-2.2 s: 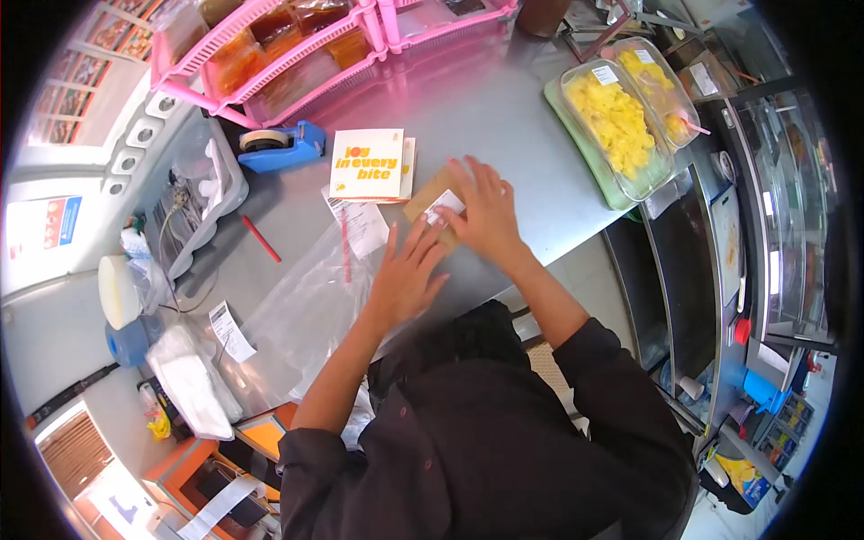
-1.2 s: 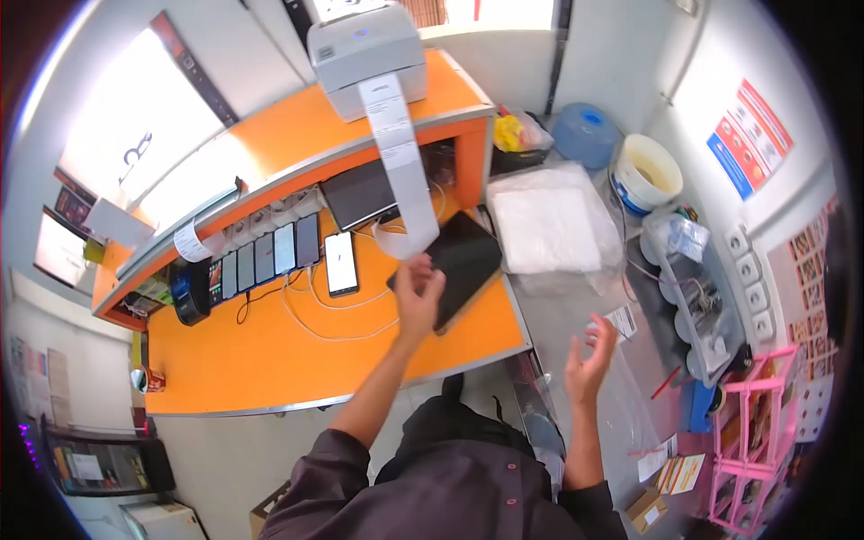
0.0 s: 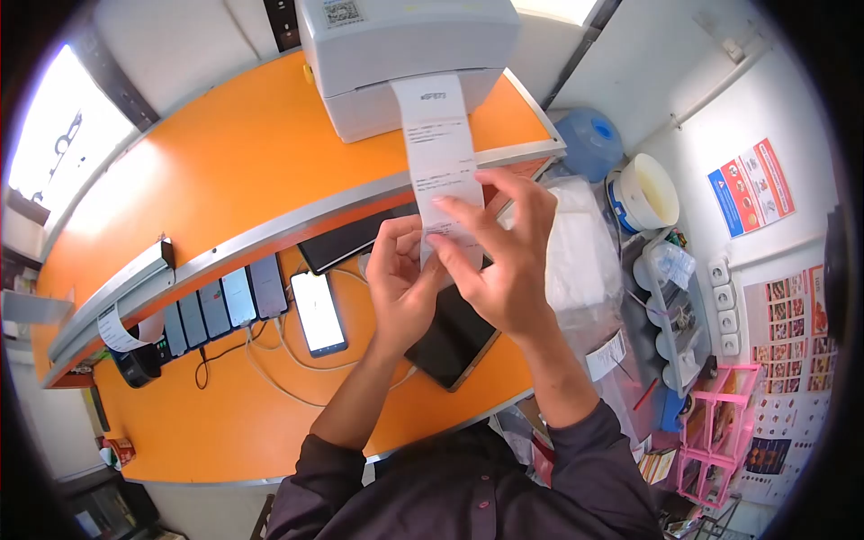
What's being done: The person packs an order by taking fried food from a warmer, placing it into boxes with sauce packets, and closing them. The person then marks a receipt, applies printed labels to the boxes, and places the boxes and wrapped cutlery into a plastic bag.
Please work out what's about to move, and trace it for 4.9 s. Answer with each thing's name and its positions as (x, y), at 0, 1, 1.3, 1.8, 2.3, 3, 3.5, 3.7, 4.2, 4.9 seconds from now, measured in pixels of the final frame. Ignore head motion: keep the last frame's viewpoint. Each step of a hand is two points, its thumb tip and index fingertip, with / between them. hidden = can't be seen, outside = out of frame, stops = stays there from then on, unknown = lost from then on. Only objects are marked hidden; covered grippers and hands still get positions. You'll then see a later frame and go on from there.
printed takeaway box with fried chicken: (653, 468) (653, 468) (653, 468) (653, 468) (653, 468) (653, 468) (655, 471) (670, 466) (690, 486) (700, 505)
printed takeaway box with fried rolls: (664, 466) (664, 466) (664, 466) (664, 466) (664, 466) (663, 428) stops
white printed sticker label: (452, 243) (613, 191) (555, 342) (617, 464) (640, 500) (669, 485) (671, 497) (671, 501) (700, 497) (702, 513)
long white label strip: (443, 175) (444, 223) stops
left hand: (443, 252)/(429, 219) (439, 258)/(395, 229) (561, 350)/(548, 316) (615, 467)/(631, 445) (657, 466)/(676, 463) (644, 435)/(672, 421) (647, 470)/(663, 478) (663, 472)/(682, 466) (694, 495)/(703, 476) (730, 498)/(723, 478)
right hand: (447, 238)/(447, 199) (618, 210)/(618, 206) (559, 376)/(569, 364) (617, 470)/(618, 466) (641, 503)/(641, 502) (667, 490)/(668, 488) (665, 502)/(668, 501) (662, 504)/(667, 505) (687, 497)/(692, 496) (685, 526)/(694, 510)

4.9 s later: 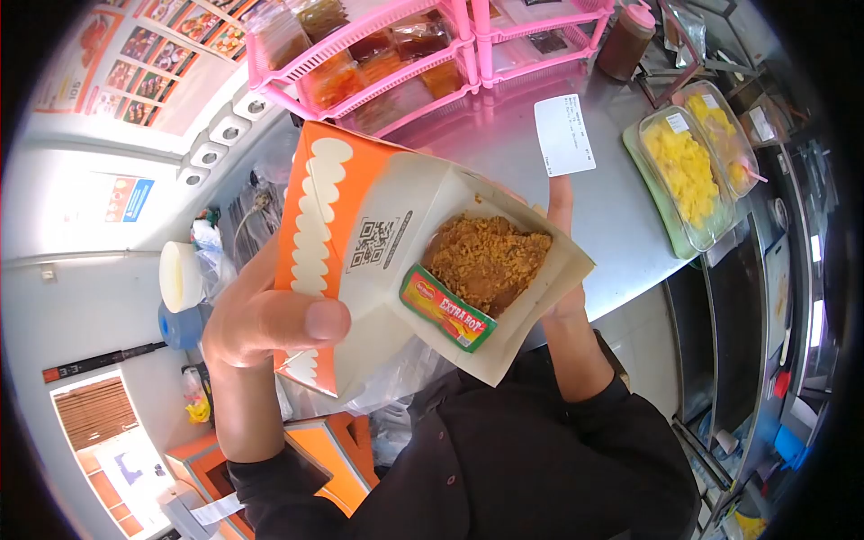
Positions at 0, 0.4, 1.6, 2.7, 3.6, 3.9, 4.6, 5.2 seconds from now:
printed takeaway box with fried chicken: (445, 263) (424, 267) (368, 284) (352, 309) (411, 330) (410, 339) (410, 325) (409, 326)
white printed sticker label: (564, 135) (540, 138) (537, 190) (558, 254) (427, 234) (411, 244) (372, 284) (398, 258)
left hand: (287, 278)/(339, 186) (206, 251)/(296, 167) (391, 331)/(314, 257) (396, 344)/(330, 274) (370, 309)/(364, 295) (373, 342)/(363, 317) (414, 345)/(371, 322) (428, 356)/(409, 337)
right hand: (534, 310)/(554, 151) (522, 312)/(531, 154) (426, 356)/(526, 205) (428, 408)/(517, 246) (427, 321)/(438, 247) (433, 315)/(421, 257) (410, 354)/(382, 290) (402, 349)/(417, 264)

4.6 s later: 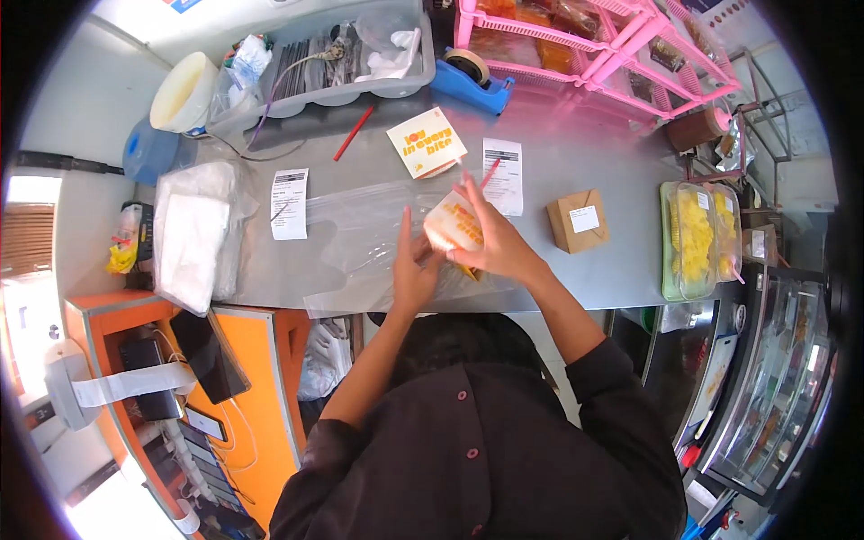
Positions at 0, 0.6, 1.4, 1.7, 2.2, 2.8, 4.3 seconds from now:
printed takeaway box with fried chicken: (456, 229) (461, 228) (449, 211) (453, 226) (435, 190) (455, 149) (482, 177)
white printed sticker label: (459, 165) (510, 152) (512, 113) (465, 124) (532, 214) (464, 216) (487, 204)
left hand: (445, 254)/(409, 211) (458, 269)/(455, 239) (461, 260)/(461, 230) (406, 247)/(396, 186) (404, 217)/(384, 146) (397, 164)/(418, 134) (452, 184)/(461, 160)
right hand: (454, 255)/(466, 175) (461, 242)/(512, 169) (461, 248)/(515, 139) (463, 275)/(483, 145) (525, 225)/(540, 196) (484, 221)/(505, 206) (511, 193)/(535, 137)

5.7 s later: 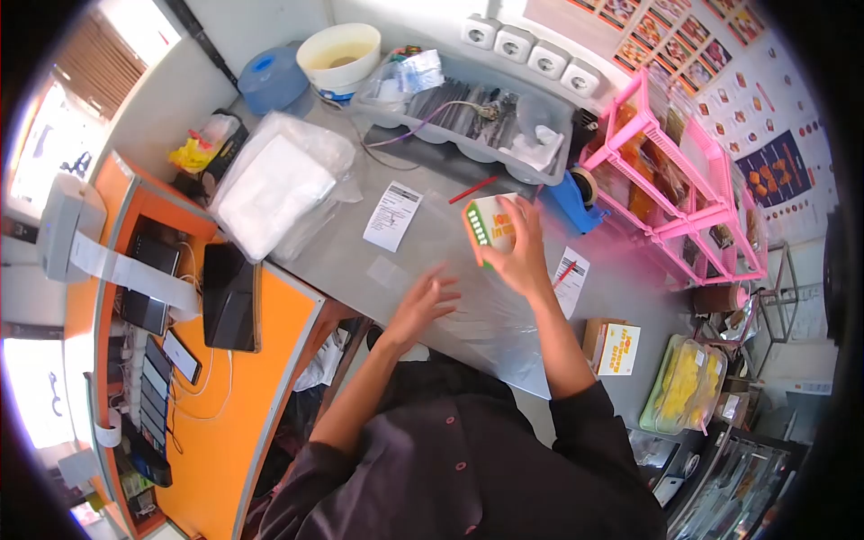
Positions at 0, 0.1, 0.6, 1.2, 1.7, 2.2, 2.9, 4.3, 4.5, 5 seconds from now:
printed takeaway box with fried rolls: (494, 227) (442, 245) (332, 267) (295, 264) (473, 284) (472, 294) (387, 273) (86, 334) (80, 331) (72, 327)
long white label strip: (135, 274) (135, 274) (135, 274) (135, 274) (135, 274) (135, 274) (135, 274) (102, 260) (99, 260) (93, 265)
left hand: (436, 283)/(449, 268) (407, 250)/(440, 232) (311, 252)/(358, 225) (298, 245)/(353, 232) (440, 277)/(441, 266) (422, 279)/(450, 266) (390, 288)/(364, 245) (101, 323)/(93, 287) (97, 322)/(89, 281) (91, 323)/(81, 280)
right hand: (480, 249)/(502, 199) (436, 275)/(453, 211) (330, 268)/(350, 214) (335, 279)/(303, 181) (503, 263)/(508, 258) (501, 311)/(480, 287) (409, 279)/(410, 235) (94, 270)/(81, 243) (91, 268)/(75, 261) (79, 271)/(68, 273)

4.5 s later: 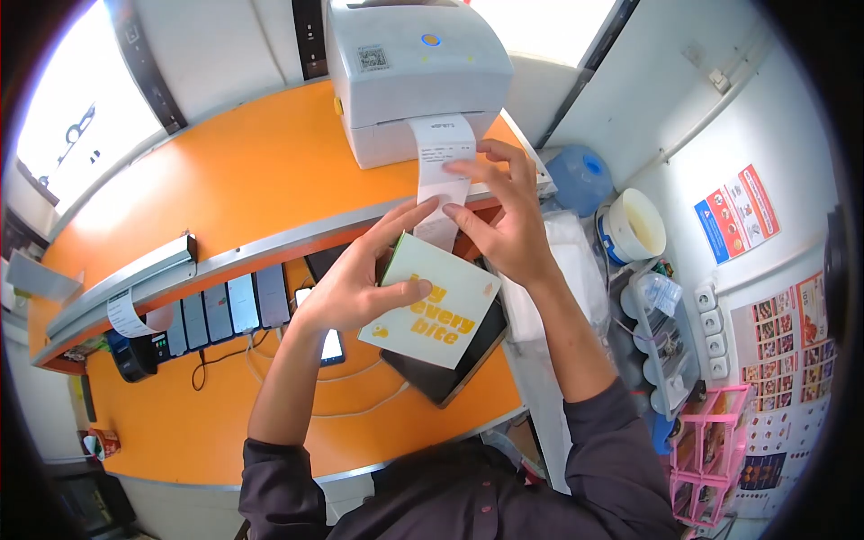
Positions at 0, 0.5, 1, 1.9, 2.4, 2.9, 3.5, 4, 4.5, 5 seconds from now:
printed takeaway box with fried rolls: (429, 301) (425, 291) (425, 287) (434, 288) (434, 279) (428, 262) (420, 251) (423, 270) (450, 320) (561, 354)
white printed sticker label: (447, 157) (447, 141) (451, 176) (442, 169) (445, 172) (442, 172) (441, 173) (445, 176) (600, 269) (627, 412)
long white label strip: (441, 189) (439, 188) (443, 193) (447, 195) (448, 195) (443, 188) (440, 191) (440, 194) (422, 228) (422, 228)
left hand: (422, 292)/(433, 208) (413, 283)/(429, 191) (412, 284)/(435, 184) (419, 291)/(447, 200) (417, 289)/(447, 204) (416, 281)/(442, 205) (411, 271)/(440, 202) (408, 286)/(436, 209) (425, 306)/(436, 292) (561, 353)/(584, 353)
right hand: (457, 202)/(455, 160) (456, 187)/(440, 159) (459, 191)/(450, 169) (451, 189)/(456, 181) (449, 193)/(454, 181) (452, 189)/(452, 178) (450, 193)/(446, 183) (464, 154)/(460, 154) (630, 281)/(622, 269) (619, 438)/(628, 435)

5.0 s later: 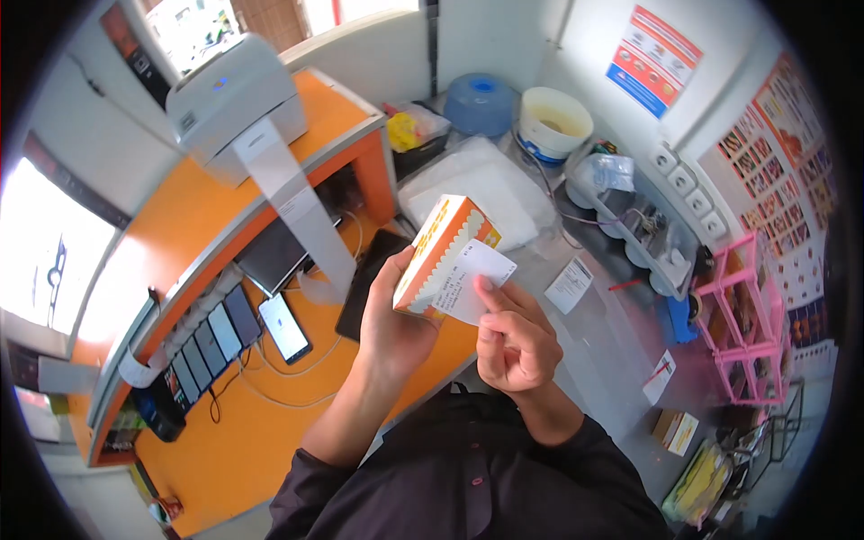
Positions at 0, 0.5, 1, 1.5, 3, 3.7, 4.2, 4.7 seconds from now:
printed takeaway box with fried chicken: (682, 433) (682, 433) (682, 433) (682, 433) (677, 418) (685, 373) stops
printed takeaway box with fried rolls: (443, 259) (542, 263) (625, 293) (661, 324) (680, 416) (695, 365) stops
white printed sticker label: (473, 282) (562, 271) (649, 301) (677, 334) hidden hidden hidden hidden
clear plastic bag: (594, 358) (594, 358) (594, 358) (594, 358) (594, 358) (570, 369) (572, 372) (478, 361)
left hand: (400, 252)/(432, 244) (518, 249)/(547, 248) (620, 277)/(634, 282) (656, 315)/(667, 318) (688, 397)/(684, 387) (598, 345)/(593, 341) (580, 400)/(574, 400) (361, 406)/(357, 422)
right hand: (480, 317)/(490, 310) (568, 308)/(575, 298) (609, 364)/(637, 312) (656, 375)/(688, 340) (698, 417)/(702, 409) (701, 377)/(711, 385) (576, 399)/(578, 399) (569, 389)/(590, 400)

